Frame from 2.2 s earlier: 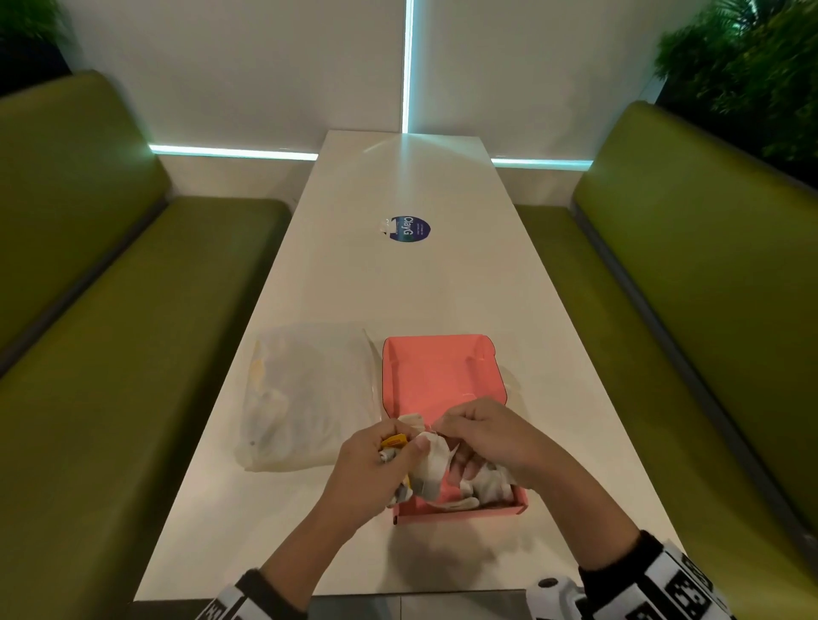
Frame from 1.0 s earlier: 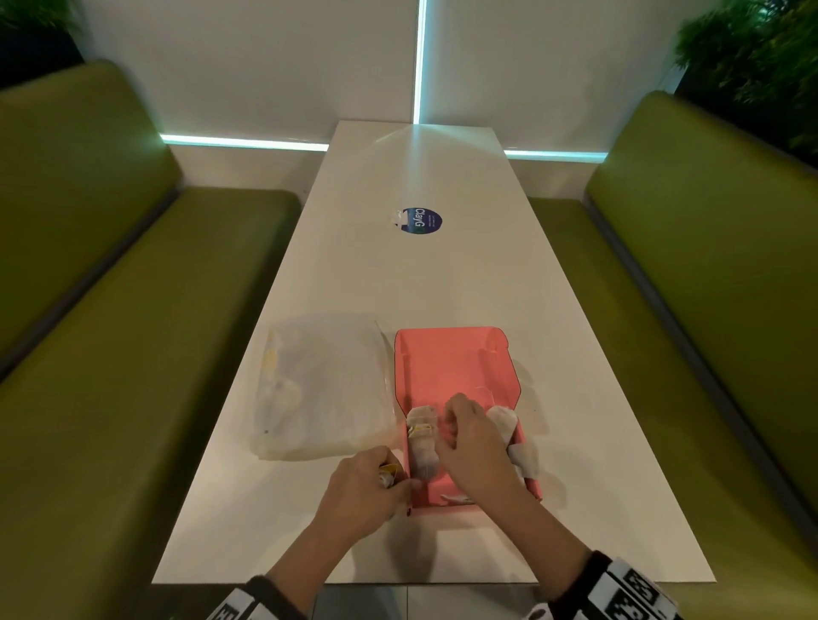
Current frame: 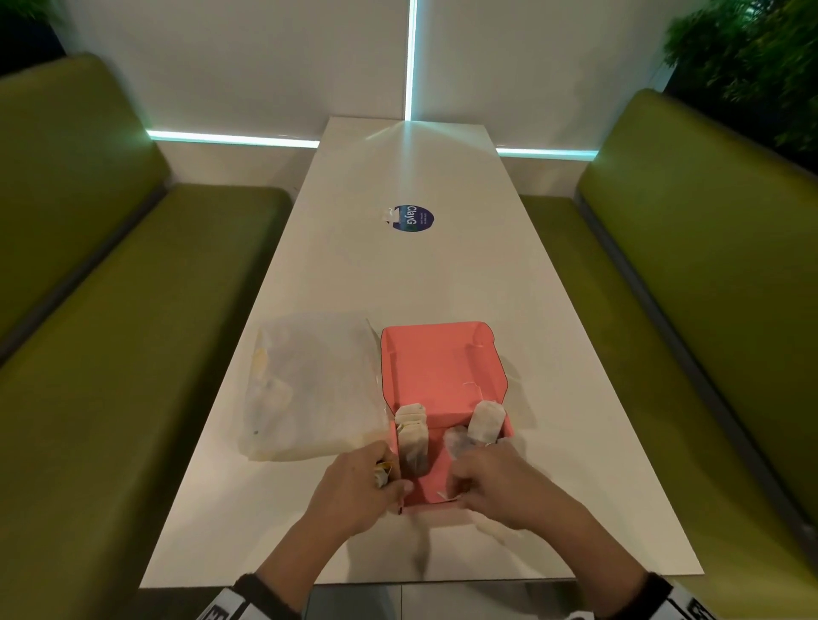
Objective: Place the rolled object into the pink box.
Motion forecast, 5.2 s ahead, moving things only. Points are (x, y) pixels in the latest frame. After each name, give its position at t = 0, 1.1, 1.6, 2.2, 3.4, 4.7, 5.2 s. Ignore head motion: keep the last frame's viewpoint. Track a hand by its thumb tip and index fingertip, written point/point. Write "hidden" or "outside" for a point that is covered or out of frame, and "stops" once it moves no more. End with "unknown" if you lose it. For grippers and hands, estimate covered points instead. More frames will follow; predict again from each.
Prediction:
bunch of yellow and white tea tags: (382, 473) (394, 458) (399, 457) (396, 457) (376, 486) (375, 483) (422, 478)
white tea bag: (451, 490) (475, 388) (444, 455) (467, 402) (414, 460) (420, 492) (420, 492)
white tea bag: (498, 487) (498, 487) (498, 487) (498, 487) (498, 487) (484, 520) (457, 515)
pink cardboard box: (447, 410) (454, 429) stops
left hand: (412, 480)/(394, 474) (425, 452)/(430, 432) (434, 451)/(440, 424) (438, 464)/(431, 413) (411, 502)/(392, 435) (398, 475)/(403, 480) (458, 480)/(465, 462)
right hand: (451, 495)/(442, 490) (484, 391)/(489, 402) (437, 460)/(445, 453) (457, 406)/(469, 417) (415, 447)/(409, 435) (483, 477)/(480, 463) (461, 465)/(464, 461)

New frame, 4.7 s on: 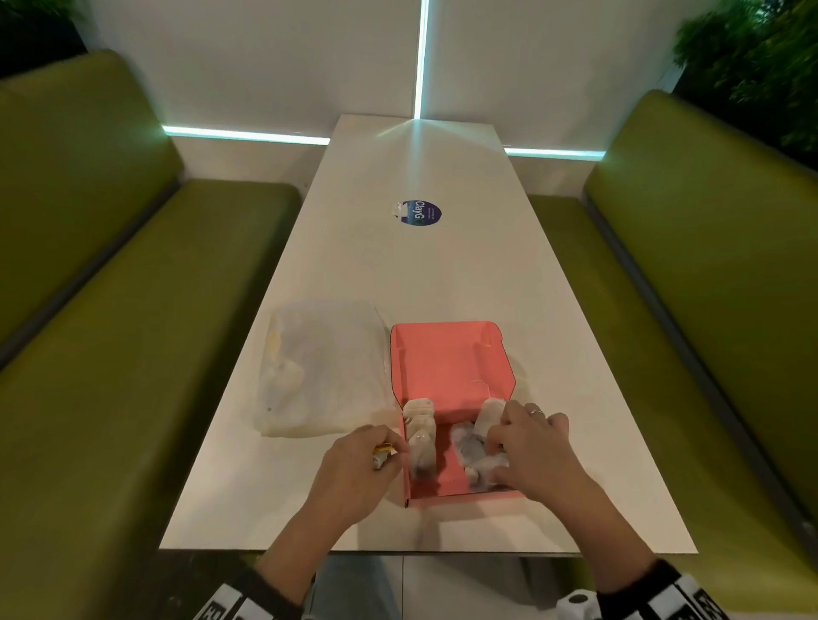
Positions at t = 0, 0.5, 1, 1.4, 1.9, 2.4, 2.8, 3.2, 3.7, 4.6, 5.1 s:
bunch of yellow and white tea tags: (382, 456) (428, 451) (403, 439) (394, 431) (408, 435) (426, 451) (412, 444) (382, 433) (387, 452) (398, 468) (397, 468)
white tea bag: (486, 472) (459, 444) (480, 388) (499, 375) (474, 436) (472, 441) (456, 429) (445, 440) (429, 457) stops
left hand: (404, 450)/(409, 453) (461, 454)/(468, 437) (429, 432)/(435, 419) (420, 418)/(424, 428) (437, 426)/(450, 416) (463, 445)/(464, 457) (442, 442)/(442, 454) (413, 419)/(411, 401) (404, 447)/(399, 428) (422, 468)/(406, 423) (427, 471)/(405, 428)
right hand: (486, 456)/(483, 443) (465, 439)/(468, 435) (502, 380)/(500, 382) (517, 374)/(516, 377) (484, 440)/(480, 449) (472, 422)/(464, 421) (453, 435)/(464, 431) (446, 447)/(455, 446) (432, 472)/(437, 469) (424, 468)/(423, 469) (423, 471)/(421, 475)

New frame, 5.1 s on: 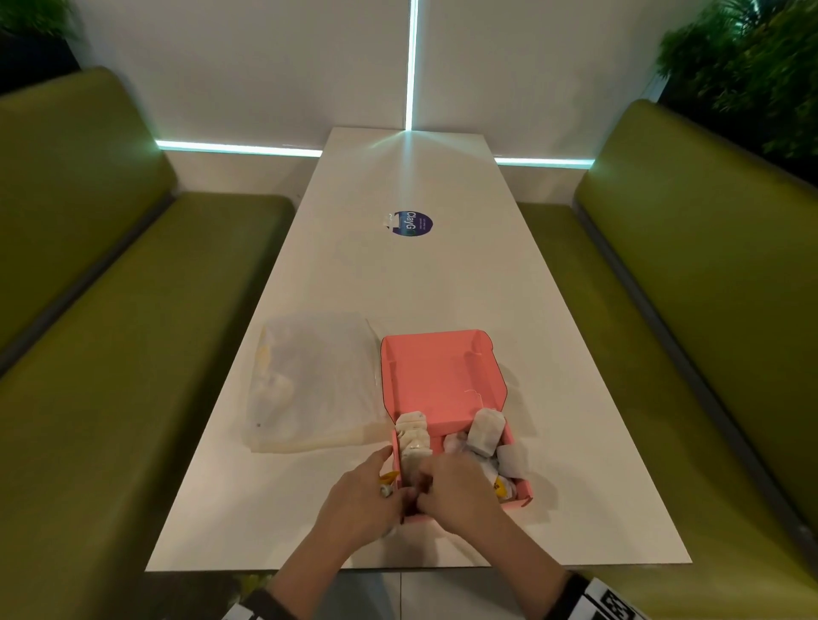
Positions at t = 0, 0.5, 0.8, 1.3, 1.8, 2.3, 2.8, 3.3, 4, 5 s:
bunch of yellow and white tea tags: (389, 482) (390, 482) (387, 483) (376, 456) (385, 440) (401, 454) (400, 450) (408, 453) (393, 435) (389, 438)
white tea bag: (414, 469) (419, 480) (422, 487) stops
white tea bag: (486, 431) (486, 431) (486, 431) (486, 432) (458, 454) (439, 453) (434, 447) (440, 452) (432, 430) (438, 437)
left hand: (418, 485)/(396, 441) (413, 477)/(403, 445) (413, 478)/(397, 444) (400, 444)/(396, 457) (417, 430)/(423, 420) (441, 445)/(435, 452) (425, 435)/(420, 456) (440, 437)/(438, 440) (417, 417)/(403, 442) (421, 419)/(417, 457)
right hand: (415, 485)/(412, 489) (410, 493)/(404, 487) (437, 461)/(429, 458) (490, 412)/(496, 408) (472, 442)/(473, 439) (452, 452)/(418, 413) (455, 434)/(451, 436) (437, 445)/(419, 426) (464, 445)/(463, 435) (442, 440)/(425, 452)

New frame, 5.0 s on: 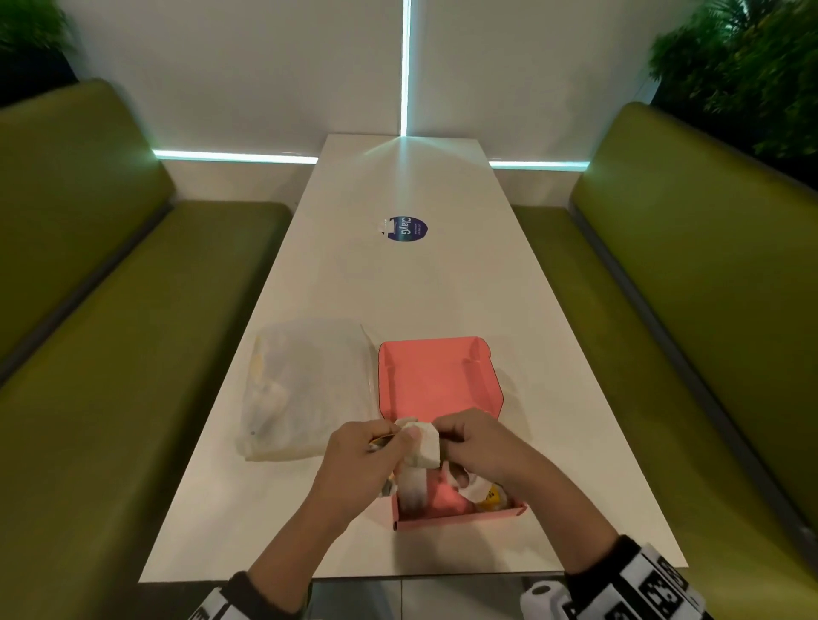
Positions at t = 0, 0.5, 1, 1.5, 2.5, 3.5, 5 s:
bunch of yellow and white tea tags: (380, 445) (393, 454) (399, 458) (400, 454) (394, 448) (373, 469) (387, 488)
white tea bag: (422, 445) (428, 465) (425, 456) (431, 450) (428, 451) (412, 478) (417, 496)
left hand: (412, 426)/(407, 464) (426, 437)/(421, 474) (434, 454)/(436, 470) (435, 444)/(434, 464) (436, 445)/(436, 442) (399, 454)/(378, 423) (416, 488)/(417, 490)
right hand: (433, 447)/(417, 458) (426, 439)/(428, 437) (432, 447)/(423, 438) (423, 419)/(423, 390) (428, 472)/(412, 452) (409, 498)/(409, 458) (459, 526)/(461, 499)

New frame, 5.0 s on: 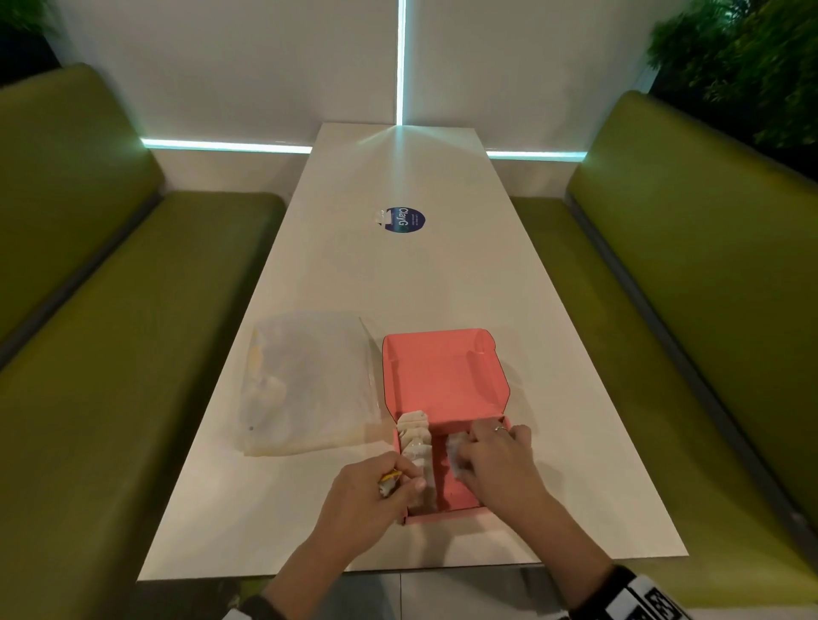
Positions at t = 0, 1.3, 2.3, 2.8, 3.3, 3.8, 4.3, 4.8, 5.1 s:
bunch of yellow and white tea tags: (390, 482) (403, 445) (371, 438) (367, 434) (380, 432) (401, 440) (395, 436) (391, 433) (398, 427)
white tea bag: (458, 451) (451, 436) (490, 352) (488, 367) (445, 428) (449, 445) (449, 441) (456, 426) (456, 425)
left hand: (419, 482)/(421, 483) (432, 435)/(435, 443) (399, 416)/(402, 442) (404, 414)/(384, 443) (417, 418)/(422, 412) (435, 432)/(441, 433) (428, 431)/(434, 428) (426, 424)/(430, 430) (424, 409)/(426, 422)
right hand: (462, 519)/(464, 492) (436, 434)/(454, 429) (478, 384)/(485, 387) (498, 383)/(499, 381) (458, 422)/(462, 420) (482, 426)/(449, 370) (453, 439)/(448, 438) (481, 411)/(479, 414) (469, 406)/(458, 415)

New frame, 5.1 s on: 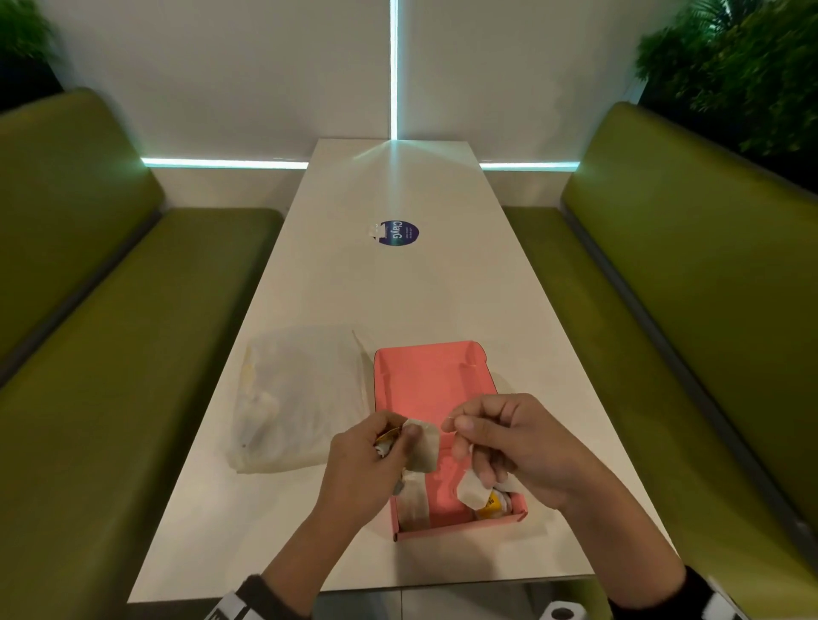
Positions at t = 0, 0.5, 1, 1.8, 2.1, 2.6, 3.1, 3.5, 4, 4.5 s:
bunch of yellow and white tea tags: (386, 442) (380, 429) (397, 453) (392, 464) (396, 478) (393, 472) (373, 464) (402, 476) (394, 476) (385, 476)
white tea bag: (422, 446) (416, 435) (431, 470) (430, 480) (424, 479) (425, 472) (440, 474) (433, 509) (425, 516) (413, 500)
left hand: (412, 424)/(414, 437) (401, 409)/(399, 433) (423, 439)/(417, 458) (430, 457)/(425, 466) (444, 488)/(439, 467) (427, 472)/(431, 474) (404, 464)/(405, 457) (407, 491)/(402, 472) (408, 479)/(402, 467) (408, 466)/(399, 461)
right hand: (454, 421)/(443, 431) (418, 483)/(412, 503) (430, 460)/(418, 472) (437, 463)/(434, 457) (430, 465)/(423, 464) (420, 481)/(410, 449) (440, 459)/(434, 458) (423, 511)/(421, 501) (414, 528)/(410, 533) (414, 501)/(413, 504)

